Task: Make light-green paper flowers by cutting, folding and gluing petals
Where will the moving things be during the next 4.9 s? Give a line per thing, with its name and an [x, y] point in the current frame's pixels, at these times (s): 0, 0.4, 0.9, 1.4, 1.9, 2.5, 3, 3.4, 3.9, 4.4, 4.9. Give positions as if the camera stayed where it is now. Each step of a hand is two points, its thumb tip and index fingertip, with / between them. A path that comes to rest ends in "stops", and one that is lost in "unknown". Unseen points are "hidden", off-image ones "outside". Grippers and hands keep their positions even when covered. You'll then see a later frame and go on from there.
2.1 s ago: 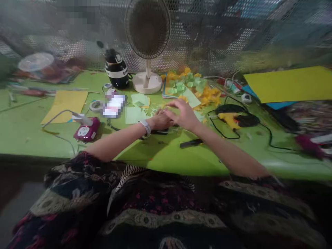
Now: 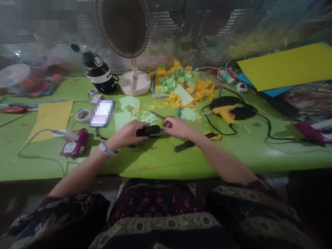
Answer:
black stapler: [149, 130] [147, 124] [159, 98] [152, 101] stops
light-green paper flower: [161, 130] [166, 117] [179, 102] [162, 113] [158, 116] [158, 116] [159, 120] [160, 124] stops
left hand: [149, 139]/[152, 126] [148, 130]/[150, 119] [159, 103]/[160, 97] [161, 115]/[159, 109] [156, 118]/[155, 111] [157, 119]/[155, 112] [157, 120]/[158, 116] [159, 123]/[158, 124] [160, 126]/[159, 127] unknown
right hand: [163, 130]/[162, 127] [171, 116]/[170, 114] [181, 102]/[182, 100] [167, 114]/[167, 110] [165, 118]/[165, 113] [164, 120]/[164, 115] [163, 124]/[162, 115] [160, 130]/[156, 115] [161, 128]/[157, 123] [161, 124]/[162, 125] [162, 121]/[165, 127]

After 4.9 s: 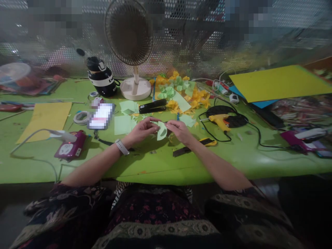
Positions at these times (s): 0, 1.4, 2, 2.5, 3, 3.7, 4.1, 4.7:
right hand: [163, 125]/[165, 132] [163, 126]/[164, 127] [164, 128]/[164, 128] [163, 129]/[163, 125] [163, 128]/[161, 124] stops

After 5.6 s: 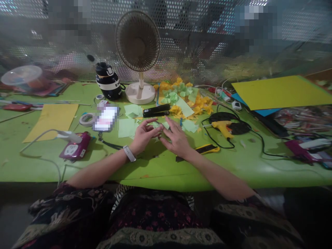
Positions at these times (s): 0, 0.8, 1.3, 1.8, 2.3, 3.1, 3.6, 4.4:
left hand: [161, 129]/[158, 120] [162, 130]/[160, 122] [163, 131]/[162, 127] [162, 130]/[161, 129] [162, 131]/[161, 126] [162, 131]/[159, 131] [162, 132]/[161, 126] [164, 138]/[164, 122]
right hand: [161, 137]/[158, 124] [164, 131]/[168, 136] [164, 132]/[170, 139] [164, 132]/[163, 134] [165, 131]/[165, 133] [164, 132]/[163, 133] [164, 131]/[164, 130] [167, 128]/[167, 126]

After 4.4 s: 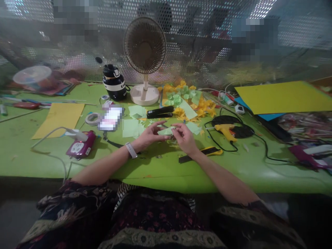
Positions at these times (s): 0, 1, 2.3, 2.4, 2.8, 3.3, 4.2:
left hand: [168, 139]/[168, 123] [165, 130]/[165, 128] [160, 123]/[162, 119] [159, 122]/[161, 120] [159, 124]/[161, 122] [160, 133]/[166, 128] [159, 129]/[163, 128]
right hand: [171, 130]/[171, 128] [169, 133]/[169, 130] [168, 127]/[171, 130] [167, 127]/[171, 129] [166, 128]/[170, 130] [167, 133]/[169, 135] [172, 128]/[172, 127]

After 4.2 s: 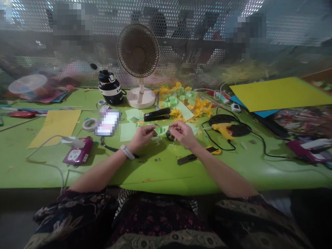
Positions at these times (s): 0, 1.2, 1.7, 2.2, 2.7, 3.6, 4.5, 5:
left hand: [157, 132]/[161, 130] [155, 134]/[163, 130] [155, 135]/[163, 131] [156, 135]/[163, 130] [158, 136]/[164, 130] [160, 136]/[165, 130] [170, 151]/[162, 126] [159, 140]/[162, 122]
right hand: [169, 130]/[169, 129] [163, 135]/[165, 134] [164, 134]/[163, 134] [166, 135]/[161, 132] [168, 134]/[162, 132] [167, 135]/[160, 132] [161, 153]/[159, 125] [163, 137]/[157, 126]

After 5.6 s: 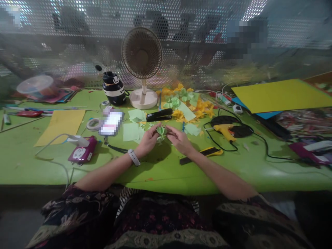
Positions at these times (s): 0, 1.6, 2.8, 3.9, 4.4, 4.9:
light-green paper flower: [161, 131] [175, 120] [172, 120] stops
small light-green paper square: hidden [134, 115] [163, 131] [162, 131] [157, 126] [155, 124]
black-handled scissors: [162, 127] [162, 127] [162, 127] hidden [170, 133] [172, 136]
left hand: [159, 132]/[164, 123] [129, 120]/[129, 117] [160, 135]/[166, 134] [162, 127]/[161, 136] [160, 131]/[154, 130] [158, 129]/[150, 129]
right hand: [167, 135]/[162, 126] [180, 122]/[176, 123] [165, 129]/[168, 131] [166, 136]/[162, 137] [173, 138]/[174, 135] [177, 142]/[179, 141]

